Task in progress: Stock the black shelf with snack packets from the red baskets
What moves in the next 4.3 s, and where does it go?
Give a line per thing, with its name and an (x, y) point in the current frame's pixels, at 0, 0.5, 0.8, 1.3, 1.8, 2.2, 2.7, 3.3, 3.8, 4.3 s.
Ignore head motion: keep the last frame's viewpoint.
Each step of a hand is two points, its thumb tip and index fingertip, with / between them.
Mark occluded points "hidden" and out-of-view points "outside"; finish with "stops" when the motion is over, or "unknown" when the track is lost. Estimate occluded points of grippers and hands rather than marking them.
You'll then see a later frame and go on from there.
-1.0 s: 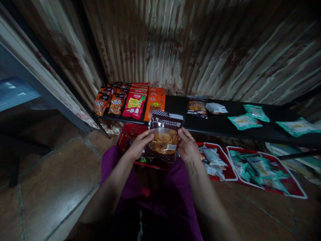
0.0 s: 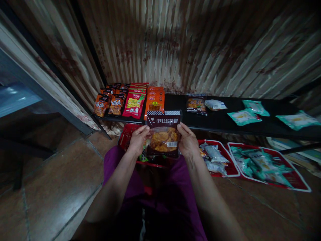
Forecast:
brown potato-slice snack packet: (164, 135) (165, 135) (165, 135) (160, 126) (159, 121) (161, 124) (166, 122) (164, 122) (166, 122) (176, 128)
left hand: (151, 127)/(150, 127) (154, 131)/(151, 131) (153, 134)/(150, 134) (149, 126)/(147, 127) (148, 123)/(146, 123) (150, 126)/(148, 124) (156, 135)/(154, 130) (157, 139)/(154, 132) (161, 142)/(160, 137) (178, 161)/(183, 152)
right hand: (178, 125)/(179, 122) (178, 122)/(180, 120) (178, 121)/(180, 120) (175, 138)/(176, 135) (173, 139)/(176, 134) (173, 141)/(177, 132) (175, 139)/(181, 131) (175, 139)/(182, 131) (171, 138)/(174, 128) unknown

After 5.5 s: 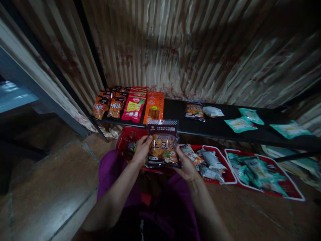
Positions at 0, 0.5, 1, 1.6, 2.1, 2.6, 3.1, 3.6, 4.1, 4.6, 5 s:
brown potato-slice snack packet: (163, 144) (174, 138) (170, 146) (196, 151) (183, 140) (177, 123) (184, 111) (185, 101) (178, 99) (176, 97) (175, 98)
left hand: (153, 136)/(153, 139) (163, 134)/(162, 137) (158, 138)/(158, 141) (179, 143)/(177, 145) (169, 135)/(168, 138) (166, 122)/(167, 125) (173, 111)/(174, 116) (178, 110)/(174, 103) stops
right hand: (175, 145)/(165, 145) (184, 143)/(177, 143) (179, 146)/(173, 147) (201, 154)/(195, 154) (188, 144)/(183, 145) (183, 130)/(180, 132) (191, 121)/(188, 123) (189, 110)/(187, 111) (184, 105)/(181, 108) unknown

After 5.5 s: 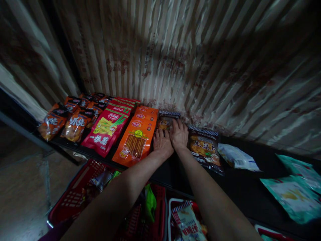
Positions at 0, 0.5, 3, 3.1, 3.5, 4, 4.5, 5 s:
left hand: (172, 142)/(166, 131) (147, 147)/(144, 133) (108, 137)/(104, 126) (108, 137)/(103, 125) (106, 136)/(100, 126) (105, 137)/(100, 126) (130, 201)/(141, 190) (171, 222)/(177, 221)
right hand: (172, 128)/(174, 121) (157, 118)/(157, 113) unknown

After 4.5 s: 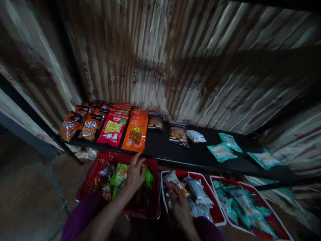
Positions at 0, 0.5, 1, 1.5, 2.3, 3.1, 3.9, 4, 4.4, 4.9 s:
brown potato-slice snack packet: (178, 134) (178, 134) (178, 135) (177, 139) (167, 175) (171, 176) (159, 160) (159, 160) (162, 158) (159, 152)
left hand: (141, 165)/(146, 160) (163, 172)/(166, 172) (169, 142)/(168, 139) (174, 137)/(173, 136) (159, 151)/(159, 154) (165, 175)/(164, 175) (152, 166)/(152, 163) (153, 167)/(152, 165) (153, 176)/(154, 173) (151, 174)/(155, 175)
right hand: (170, 190)/(168, 186) (189, 157)/(186, 155) (183, 140)/(185, 141) (188, 148)/(185, 146) (183, 155)/(179, 155) (194, 156)/(188, 158) (184, 176)/(179, 172) (183, 175)/(181, 172) (180, 169)/(181, 173) (177, 185)/(176, 184)

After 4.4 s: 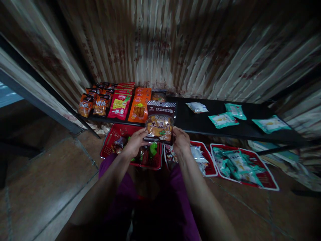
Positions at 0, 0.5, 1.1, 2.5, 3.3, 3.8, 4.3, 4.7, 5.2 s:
brown potato-slice snack packet: (160, 123) (157, 118) (157, 121) (150, 130) (158, 149) (158, 149) (153, 140) (154, 134) (157, 137)
left hand: (150, 131)/(151, 130) (149, 131)/(152, 131) (148, 129)/(149, 131) (150, 131)/(150, 128) (153, 147)/(154, 142) (150, 138)/(150, 140) (140, 128)/(142, 132) (137, 123)/(142, 127) (142, 125)/(145, 128)
right hand: (172, 126)/(174, 130) (167, 135)/(168, 137) (160, 139)/(163, 141) (149, 159)/(143, 156) (170, 131)/(170, 131) (168, 131)/(169, 133) (173, 139)/(168, 140) (162, 152)/(164, 152) (162, 153)/(166, 153)

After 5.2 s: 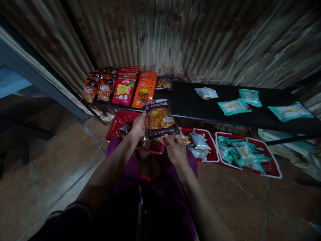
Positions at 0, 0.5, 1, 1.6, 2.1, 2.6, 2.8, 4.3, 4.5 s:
brown potato-slice snack packet: (160, 119) (164, 118) (164, 117) (163, 118) (170, 122) (170, 125) (171, 126) (166, 88) (167, 89)
left hand: (146, 109)/(149, 112) (156, 126)/(155, 115) (154, 134)/(152, 115) (155, 138)/(157, 116) (167, 147)/(171, 130) (166, 145)/(171, 130) (156, 133)/(156, 125) (161, 99)/(161, 94) (160, 101)/(160, 96)
right hand: (165, 135)/(169, 136) (166, 133)/(171, 134) (171, 134)/(173, 132) (171, 127)/(172, 119) (177, 128)/(172, 120) (178, 126)/(171, 123) (181, 123)/(171, 124) (172, 91)/(175, 89) (173, 93)/(177, 91)

